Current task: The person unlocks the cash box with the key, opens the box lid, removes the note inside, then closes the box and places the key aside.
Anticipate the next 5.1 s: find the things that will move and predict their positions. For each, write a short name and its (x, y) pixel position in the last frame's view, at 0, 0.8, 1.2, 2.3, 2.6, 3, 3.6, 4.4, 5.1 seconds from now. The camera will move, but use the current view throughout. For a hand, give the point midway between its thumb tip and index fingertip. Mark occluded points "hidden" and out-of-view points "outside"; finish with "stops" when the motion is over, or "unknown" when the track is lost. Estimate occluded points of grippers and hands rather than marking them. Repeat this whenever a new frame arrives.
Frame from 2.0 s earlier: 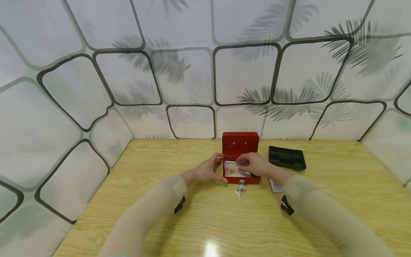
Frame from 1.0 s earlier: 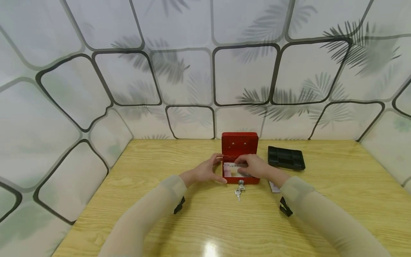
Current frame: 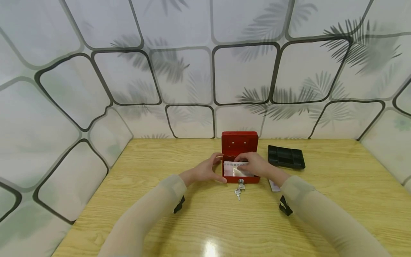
pale yellow folded banknote: (242, 169) (245, 161) (257, 158) (308, 180) (314, 183) (315, 186) (309, 183) stops
right hand: (235, 166) (239, 153) (250, 148) (300, 167) (306, 171) (305, 175) (299, 176) (290, 167) (245, 161)

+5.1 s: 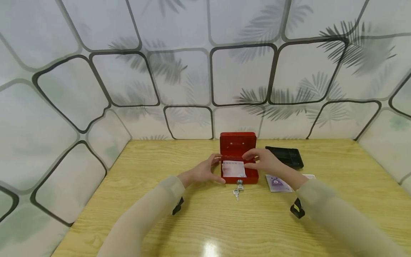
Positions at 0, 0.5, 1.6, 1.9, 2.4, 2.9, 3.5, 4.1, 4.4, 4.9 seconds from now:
pink folded banknote: (234, 169) (234, 169) (233, 170) (233, 170) (233, 169) (235, 169) (235, 169) (236, 167) (243, 162) (274, 165)
right hand: (243, 162) (235, 163) (233, 166) (233, 167) (232, 167) (232, 164) (233, 164) (233, 159) (241, 153) (272, 154)

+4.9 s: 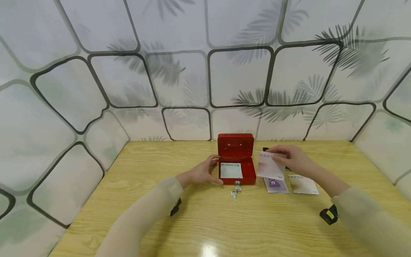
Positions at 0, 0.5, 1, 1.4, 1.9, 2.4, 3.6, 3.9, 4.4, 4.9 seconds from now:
pink folded banknote: (271, 166) (312, 175) (333, 183) (335, 184) (330, 184) stops
right hand: (269, 154) (310, 162) (327, 169) (328, 173) (323, 175) (306, 162) (235, 164) (233, 165) stops

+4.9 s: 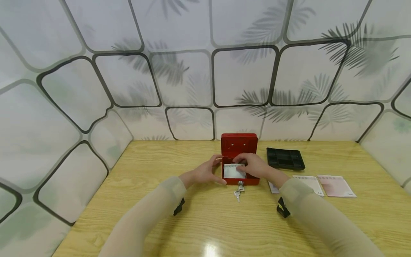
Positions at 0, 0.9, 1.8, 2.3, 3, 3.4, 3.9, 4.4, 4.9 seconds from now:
pale green folded banknote: (234, 171) (236, 167) (272, 171) (301, 194) (289, 210) (289, 211) (286, 215) stops
right hand: (235, 165) (236, 159) (272, 161) (299, 180) (285, 201) (285, 202) (262, 178) (237, 168) (233, 169)

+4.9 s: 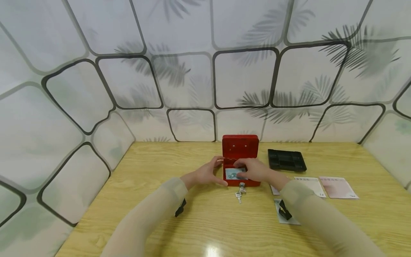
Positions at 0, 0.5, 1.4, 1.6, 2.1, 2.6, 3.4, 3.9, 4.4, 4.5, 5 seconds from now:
teal folded banknote with cartoon figure: (236, 173) (237, 173) (238, 171) (239, 168) (253, 164) (289, 181) (325, 211) (320, 213) (316, 213) stops
right hand: (235, 170) (235, 169) (235, 166) (237, 161) (252, 155) (286, 169) (317, 198) (313, 204) (309, 197) (303, 192) (258, 172)

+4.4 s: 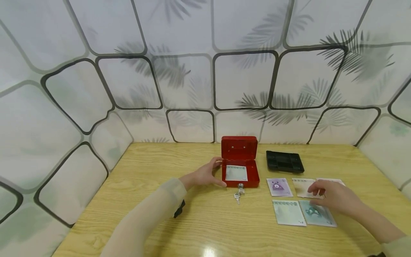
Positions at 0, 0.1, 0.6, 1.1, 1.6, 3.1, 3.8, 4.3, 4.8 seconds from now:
pale green folded banknote: (236, 173) (236, 173) (236, 173) (236, 173) (236, 174) (239, 173) (243, 166) (271, 169) (317, 181)
right hand: (306, 198) (301, 193) (257, 173) (238, 168) (235, 170) (235, 170) (239, 158) (267, 158) (313, 167)

